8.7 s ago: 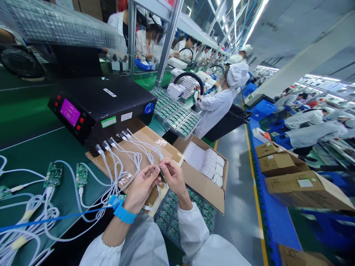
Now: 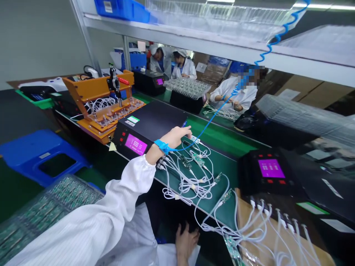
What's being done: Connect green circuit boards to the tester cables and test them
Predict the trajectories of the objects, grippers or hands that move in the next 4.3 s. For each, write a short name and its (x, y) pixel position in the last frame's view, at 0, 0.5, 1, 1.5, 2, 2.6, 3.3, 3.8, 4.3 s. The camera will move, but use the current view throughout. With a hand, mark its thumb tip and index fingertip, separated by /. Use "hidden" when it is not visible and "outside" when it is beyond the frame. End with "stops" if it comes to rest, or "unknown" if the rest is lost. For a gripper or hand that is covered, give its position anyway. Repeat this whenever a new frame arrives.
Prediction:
right hand: (182, 226)/(188, 223) (182, 225)/(188, 222) (177, 219)/(182, 216) stops

